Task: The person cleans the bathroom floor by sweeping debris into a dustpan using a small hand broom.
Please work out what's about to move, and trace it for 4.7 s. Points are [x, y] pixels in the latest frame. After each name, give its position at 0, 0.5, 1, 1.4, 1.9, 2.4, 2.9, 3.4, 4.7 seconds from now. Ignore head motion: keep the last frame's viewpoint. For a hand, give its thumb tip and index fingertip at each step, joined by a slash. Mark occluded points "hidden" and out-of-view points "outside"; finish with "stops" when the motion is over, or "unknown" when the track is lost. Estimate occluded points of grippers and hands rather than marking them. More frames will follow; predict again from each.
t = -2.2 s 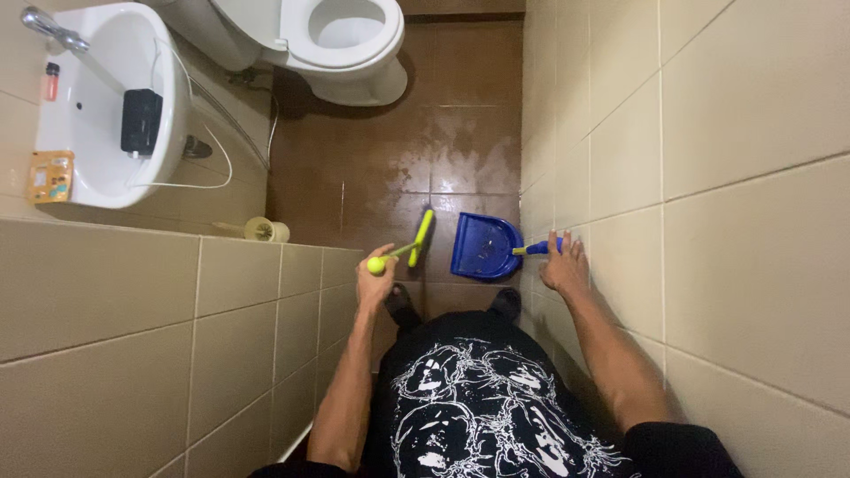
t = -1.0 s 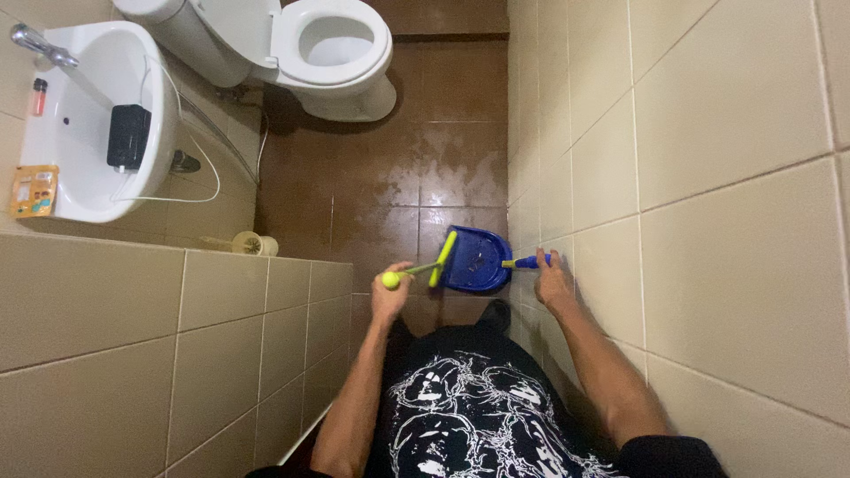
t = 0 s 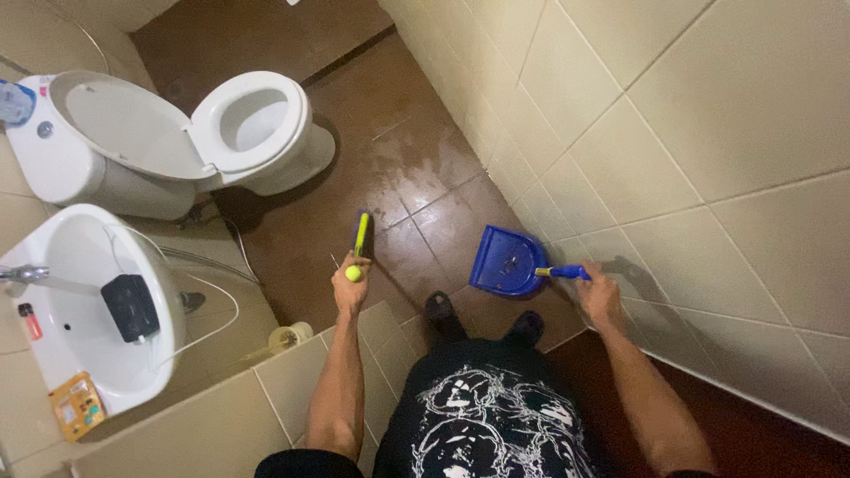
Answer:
lime green broom: [360, 239] [457, 252] [467, 250] [380, 239] [321, 228] [289, 218] [365, 197] [403, 176] [382, 179]
blue long-handled dustpan: [509, 263] [506, 254] [508, 250] [490, 241] [450, 188] [436, 157] [437, 163] [439, 170] [433, 165]
left hand: [363, 265]/[365, 256] [456, 298]/[463, 289] [444, 289]/[449, 283] [383, 270]/[383, 262] [348, 252]/[345, 240] [333, 232]/[328, 222] [416, 232]/[414, 227] [427, 228]/[426, 217] [398, 227]/[401, 214]
right hand: [576, 276]/[581, 259] [572, 269]/[573, 246] [574, 263]/[576, 242] [552, 242]/[555, 223] [513, 179]/[512, 161] [500, 148]/[493, 132] [501, 149]/[493, 131] [500, 158]/[490, 139] [494, 159]/[486, 140]

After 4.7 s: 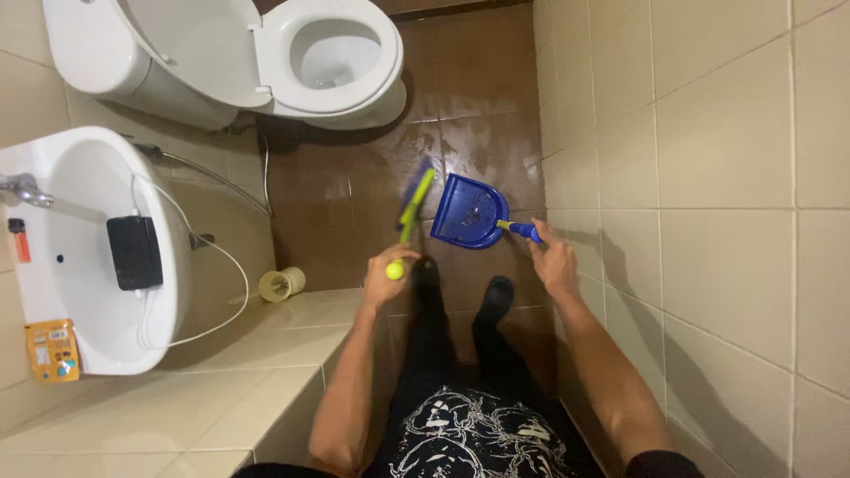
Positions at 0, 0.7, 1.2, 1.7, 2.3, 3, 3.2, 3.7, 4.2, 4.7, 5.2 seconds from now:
lime green broom: [413, 206] [386, 192] [414, 208] [442, 218] [413, 213] [472, 280] [481, 295] [474, 292] [426, 234] [422, 233] [479, 313]
blue long-handled dustpan: [470, 212] [475, 217] [478, 217] [476, 217] [487, 272] [499, 283] [502, 284] [495, 290] [474, 291] [474, 302] [499, 319]
left hand: [406, 264]/[416, 252] [411, 257]/[415, 236] [423, 272]/[431, 258] [410, 264]/[414, 246] [401, 245]/[402, 234] [436, 322]/[445, 312] [442, 332]/[453, 321] [429, 308]/[436, 289] [393, 263]/[396, 246] [408, 275]/[412, 266] [433, 338]/[440, 327]
right hand: [531, 242]/[534, 218] [532, 250]/[534, 226] [530, 252]/[534, 229] [540, 253]/[544, 233] [535, 328]/[547, 314] [523, 326]/[539, 303] [524, 330]/[538, 307] [521, 331]/[539, 311] [494, 355]/[510, 344] [493, 353]/[512, 344] [503, 358]/[526, 344]

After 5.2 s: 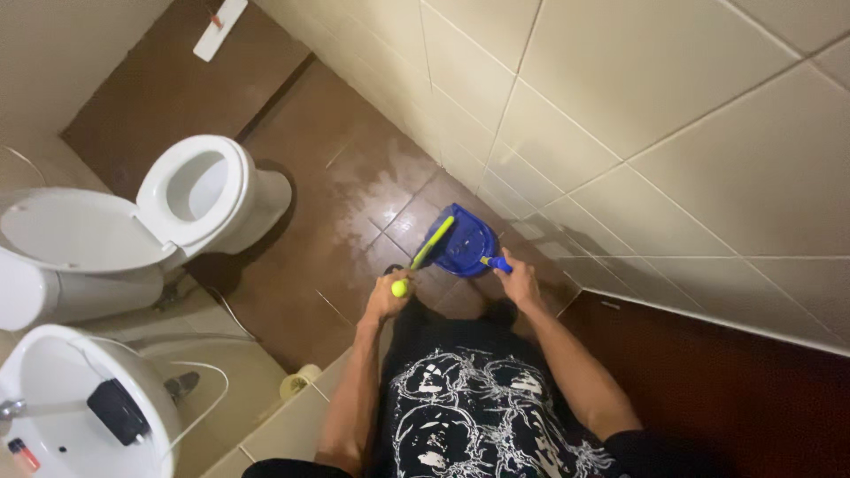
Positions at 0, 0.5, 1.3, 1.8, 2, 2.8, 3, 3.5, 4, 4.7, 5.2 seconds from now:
lime green broom: [432, 243] [385, 221] [344, 186] [390, 213] [415, 225] [357, 178] [397, 205] [384, 198] [330, 150] [399, 222] [387, 204]
blue long-handled dustpan: [464, 243] [449, 249] [426, 251] [432, 236] [442, 236] [435, 228] stops
left hand: [411, 288]/[412, 276] [362, 248]/[368, 231] [338, 219]/[336, 215] [369, 250]/[370, 244] [376, 247]/[380, 243] [351, 207]/[357, 200] [373, 239]/[382, 230] [347, 220]/[358, 204] [324, 190]/[330, 177] [362, 257]/[373, 250] [353, 232]/[362, 213]
right hand: [493, 270]/[502, 246] [486, 279]/[497, 256] [473, 294]/[486, 279] [463, 273]/[477, 247] [462, 271]/[478, 247] [463, 270]/[480, 246] [460, 268]/[477, 247] [463, 266]/[478, 245] [465, 267]/[480, 246] [466, 264]/[483, 243] [483, 265]/[496, 255]

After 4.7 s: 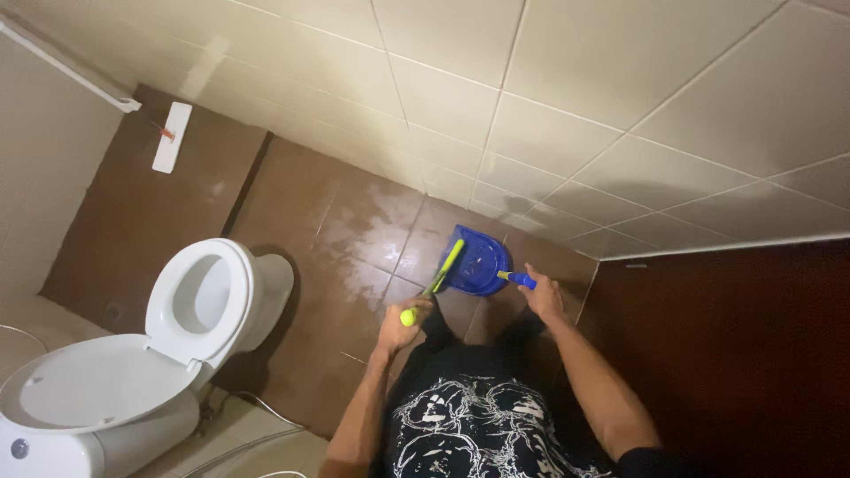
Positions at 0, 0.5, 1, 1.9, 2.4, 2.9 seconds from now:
lime green broom: [445, 270] [430, 257] [406, 243] [430, 232] [435, 232] [412, 239]
blue long-handled dustpan: [478, 263] [477, 265] [499, 259] [515, 247] [519, 246] [500, 259]
left hand: [420, 315]/[428, 304] [406, 294]/[410, 274] [407, 277]/[408, 264] [449, 290]/[443, 279] [449, 288]/[445, 277] [430, 272]/[425, 261]
right hand: [519, 288]/[529, 263] [537, 285]/[546, 271] [551, 275]/[560, 259] [576, 261]/[586, 244] [578, 265]/[589, 249] [532, 271]/[549, 248]

